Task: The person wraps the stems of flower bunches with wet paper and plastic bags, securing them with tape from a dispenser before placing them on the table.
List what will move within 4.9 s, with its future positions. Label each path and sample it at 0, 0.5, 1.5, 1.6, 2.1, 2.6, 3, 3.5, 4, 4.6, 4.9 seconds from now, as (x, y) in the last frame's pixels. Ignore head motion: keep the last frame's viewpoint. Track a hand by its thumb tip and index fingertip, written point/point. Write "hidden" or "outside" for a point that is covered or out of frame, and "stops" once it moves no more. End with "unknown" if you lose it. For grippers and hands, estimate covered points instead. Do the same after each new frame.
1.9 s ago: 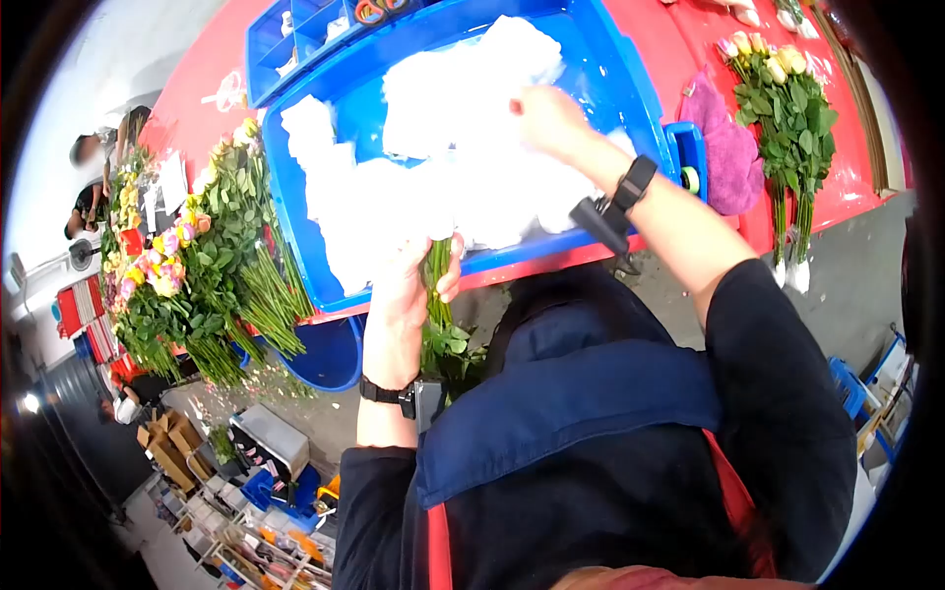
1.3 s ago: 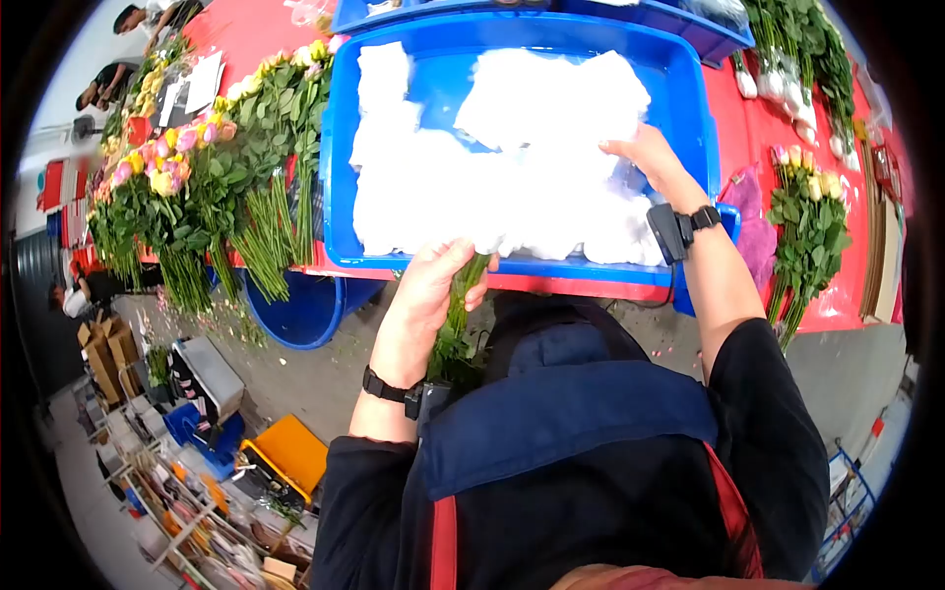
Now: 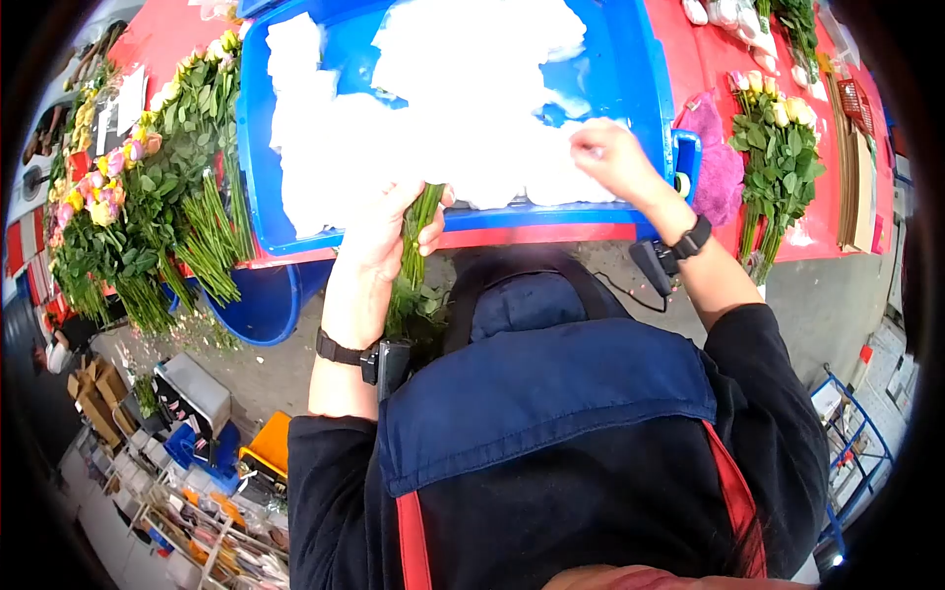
bunch of roses: (416, 298) (433, 291) (485, 281) (485, 281) (462, 310) (472, 317) (495, 309) (495, 293) (430, 307) (364, 316) (346, 321)
wet white paper sheet: (565, 167) (560, 170) (550, 167) (549, 168) (625, 143) (527, 151) (531, 169) (526, 151) (468, 156) (386, 153) (374, 175)
clear plastic bag: hidden hidden hidden hidden hidden hidden hidden hidden (484, 193) (446, 176) (394, 178)
left hand: (413, 168)/(440, 187) (438, 157)/(465, 182) (521, 162)/(529, 185) (519, 158)/(528, 178) (460, 167)/(475, 181) (471, 177)/(490, 185) (524, 173)/(537, 184) (516, 164)/(534, 175) (448, 162)/(461, 175) (351, 174)/(367, 179) (342, 196)/(352, 194)
right hand: (574, 152)/(574, 148) (569, 193)/(569, 189) (567, 171)/(567, 177) (571, 166)/(571, 172) (656, 125)/(637, 114) (531, 202)/(525, 164) (549, 185)/(510, 147) (527, 152)/(506, 141) (478, 179)/(471, 181) (458, 177)/(458, 156) (396, 186)/(396, 169)

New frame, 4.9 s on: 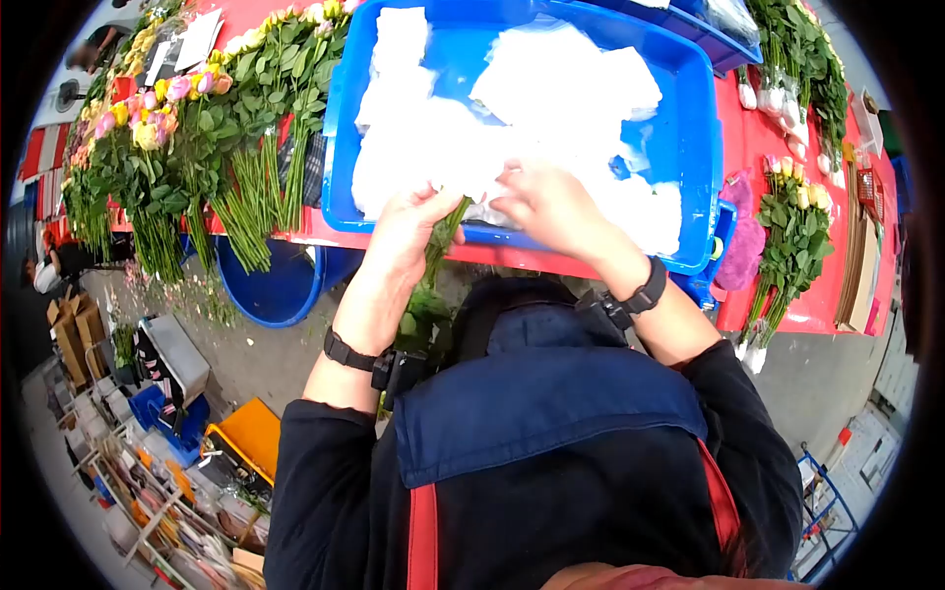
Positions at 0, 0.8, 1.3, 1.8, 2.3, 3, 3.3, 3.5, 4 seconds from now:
bunch of roses: (425, 307) (353, 324) (369, 347) (281, 354) (312, 364) (574, 447) (694, 437) (704, 427) (749, 440)
wet white paper sheet: (480, 177) (447, 184) (456, 196) (416, 185) (386, 162) (565, 203) (652, 263) (679, 298) (745, 356)
clear plastic bag: (502, 184) (557, 154) (499, 181) (439, 181) (414, 163) (521, 195) (585, 233) (624, 266) (696, 317)
strip of clear tape: hidden hidden hidden hidden hidden hidden hidden (714, 307) (728, 351)
left hand: (457, 185)/(461, 187) (439, 194)/(444, 204) (452, 216)/(459, 223) (421, 213)/(409, 199) (385, 177)/(396, 174) (549, 282)/(547, 255) (643, 302)/(627, 292) (659, 332)/(644, 321) (714, 388)/(702, 384)
right hand: (504, 192)/(504, 177) (556, 151)/(557, 143) (508, 197)/(502, 180) (426, 248)/(418, 242) (374, 297)/(379, 276) (566, 257)/(552, 239) (615, 333)/(616, 320) (725, 310)/(723, 309) (719, 379)/(721, 366)

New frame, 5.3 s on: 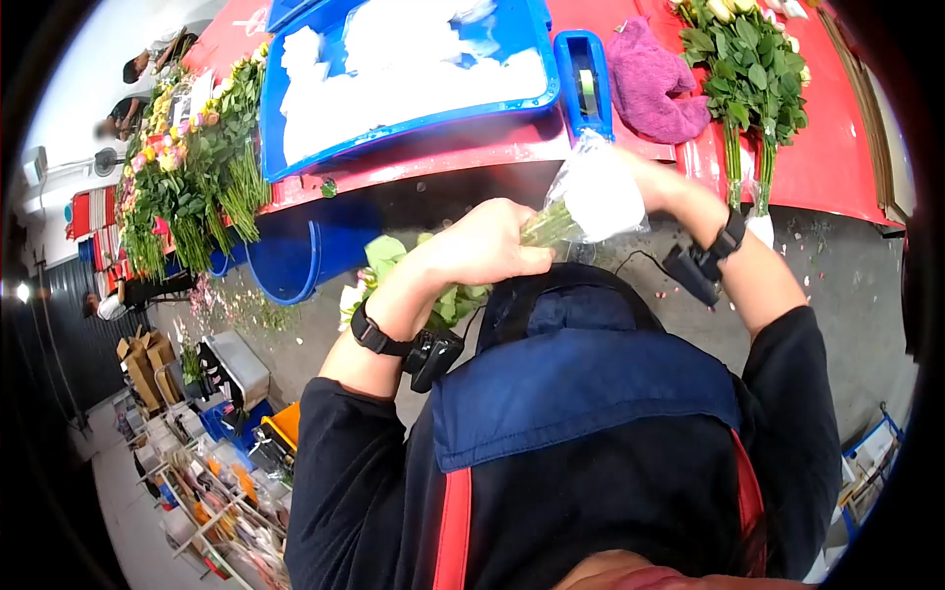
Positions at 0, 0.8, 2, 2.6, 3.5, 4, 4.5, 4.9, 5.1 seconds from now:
bunch of roses: (450, 288) (669, 45) (749, 93) (774, 90) stops
bunch of roses: (248, 125) (248, 125) (258, 110) (194, 156) (275, 196) (320, 155) (354, 155) (338, 154) (324, 155)
clear plastic bag: (596, 195) hidden (771, 244) stops
wet white paper sheet: hidden hidden hidden hidden (416, 68) (455, 57) (420, 65) (455, 6) (429, 28)
left hand: (545, 257)/(526, 251) (722, 240)/(715, 231) (268, 146)/(261, 151) (204, 161)/(209, 168) (346, 167)/(344, 168) (384, 91)/(383, 107) (414, 82)/(411, 85) (394, 91)/(393, 96) (390, 75)/(388, 80)
right hand: (579, 205)/(558, 190) (706, 257)/(707, 236) (770, 157)/(789, 153) (240, 195)/(242, 167) (387, 103)/(390, 104) (478, 62)/(484, 66) (447, 86)/(451, 78) outside (460, 28)/(457, 23)

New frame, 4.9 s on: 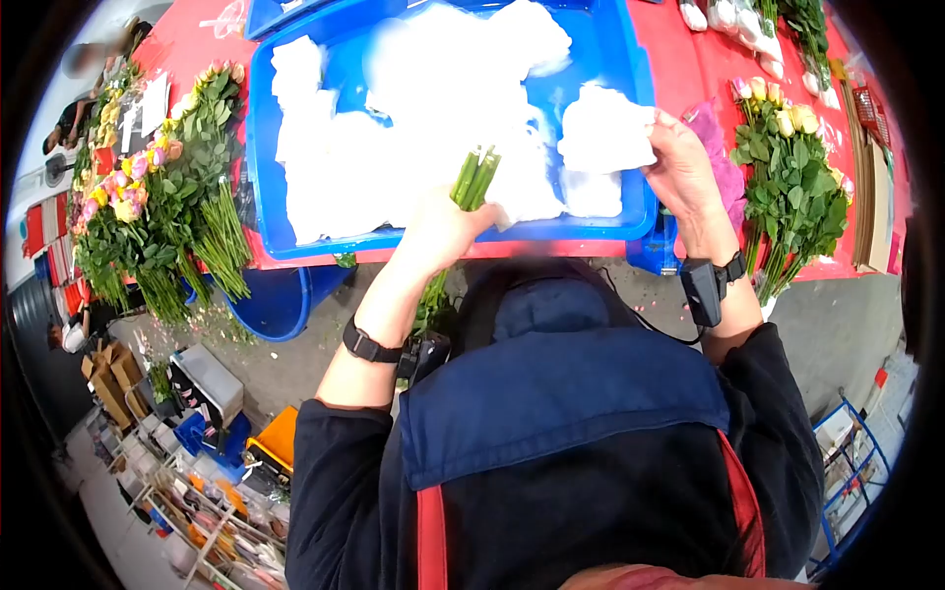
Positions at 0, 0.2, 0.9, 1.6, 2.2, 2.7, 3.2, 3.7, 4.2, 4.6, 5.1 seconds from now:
bunch of roses: (433, 302) (419, 309) (426, 297) (411, 313) (409, 314) (372, 318) (276, 333) (277, 342) (246, 341) (264, 330) (301, 351)
wet white paper sheet: (607, 130) (574, 156) (593, 116) (507, 156) (450, 184) (364, 185) (247, 216) (263, 246) (251, 232) (230, 216) (268, 210)
clear plastic bag: hidden hidden hidden hidden hidden hidden (323, 215) (318, 215) (267, 231) (251, 217) (295, 235)
left hand: (493, 210)/(488, 214) (499, 199)/(488, 195) (450, 190)/(436, 181) (481, 213)/(471, 225) (436, 194)/(461, 216) (391, 211)/(409, 217) (250, 223)/(271, 227) (272, 250)/(289, 250) (279, 241)/(279, 237) (235, 222)/(250, 210) (287, 259)/(300, 251)
right hand: (642, 121)/(628, 113) (594, 151)/(588, 138) (636, 114)/(620, 99) (520, 167)/(505, 122) (431, 189)/(427, 158) (372, 184)/(369, 191) (329, 216)/(342, 196) (324, 217)/(321, 210) (272, 256)/(267, 251) (274, 305)/(279, 298) (310, 333)/(345, 308)

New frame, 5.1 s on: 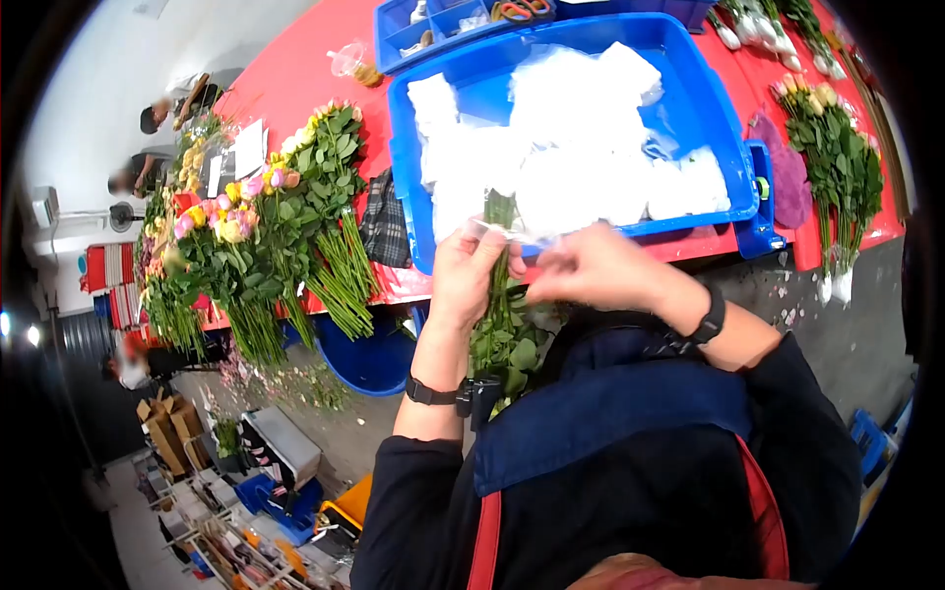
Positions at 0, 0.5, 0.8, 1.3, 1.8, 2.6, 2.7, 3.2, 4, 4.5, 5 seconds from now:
bunch of roses: (502, 332) (616, 351) (653, 351) (653, 343) (542, 347) (516, 318) (522, 320) (526, 333) (519, 337) (509, 343) (539, 335)
wet white paper sheet: (499, 167) (620, 179) (649, 184) (654, 188) (582, 241) (540, 187) (544, 181) (533, 178) (537, 204) (540, 200) (545, 191)
clear plastic bag: (511, 204) (639, 208) (662, 217) (697, 223) (580, 144) hidden hidden hidden hidden hidden hidden
clear plastic bag: hidden hidden hidden hidden hidden (642, 155) (628, 153) (557, 174) (540, 192) (555, 196) (555, 207)
left hand: (499, 228)/(508, 224) (614, 238)/(615, 232) (643, 245)/(649, 251) (656, 219)/(649, 231) (595, 292)/(570, 268) (543, 227)/(536, 258) (548, 220)/(539, 254) (535, 219)/(540, 262) (520, 228)/(545, 237) (544, 232)/(543, 228) (543, 220)/(544, 224)
right hand: (532, 296)/(551, 282) (651, 191)/(643, 186) (675, 226)/(668, 229) (713, 202)/(698, 198) (588, 152)/(586, 151) (651, 145)/(647, 141) (644, 149)/(639, 141) (556, 181)/(567, 167) (540, 191)/(537, 170) (579, 186)/(580, 177) (591, 246)/(596, 238)

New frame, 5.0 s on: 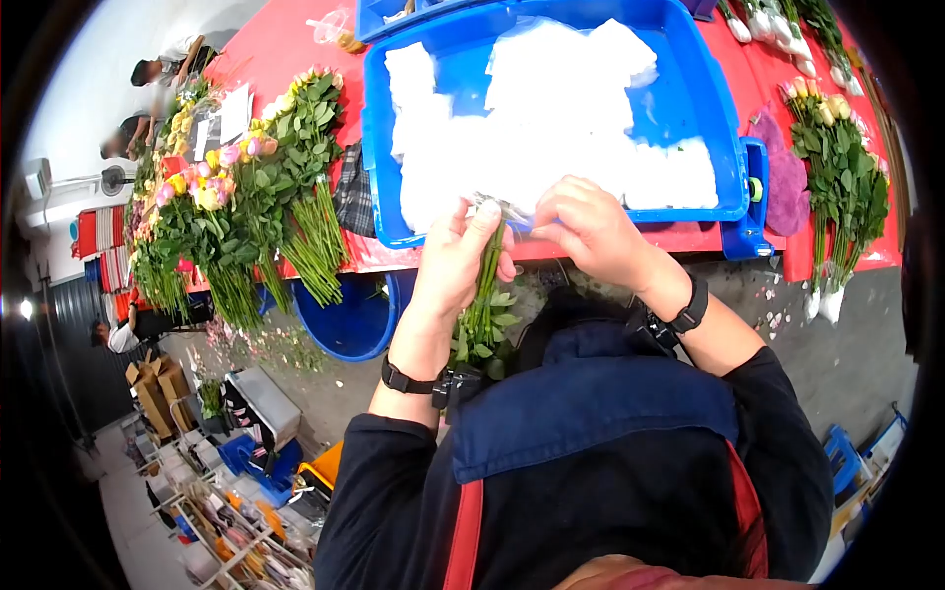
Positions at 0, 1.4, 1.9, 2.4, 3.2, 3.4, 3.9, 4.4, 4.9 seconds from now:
bunch of roses: (480, 324) (542, 329) (586, 320) (646, 323) (683, 338) (672, 345) (683, 357) (705, 347) (734, 383)
wet white paper sheet: (499, 174) (558, 181) (601, 173) (659, 175) (697, 195) (700, 198) (713, 228) (789, 278) (815, 323)
clear plastic bag: (506, 192) (570, 202) (622, 197) (681, 201) (712, 230) (704, 217) (712, 235) (786, 282) (812, 327)
strip of clear tape: hidden hidden hidden hidden hidden hidden (783, 272) (786, 314) (791, 326)
left hand: (492, 206)/(497, 209) (544, 204)/(559, 214) (592, 206)/(601, 221) (658, 215)/(660, 223) (695, 224)/(691, 226) (700, 234)/(690, 225) (713, 271)/(705, 293) (773, 320)/(763, 315) (793, 361)/(781, 361)
right hand: (543, 236)/(548, 229) (592, 217)/(603, 191) (657, 202)/(658, 189) (714, 222)/(721, 205) (739, 265)/(728, 232) (702, 291)/(703, 293) (768, 282)/(763, 282) (792, 330)/(789, 327) (794, 282)/(802, 266)

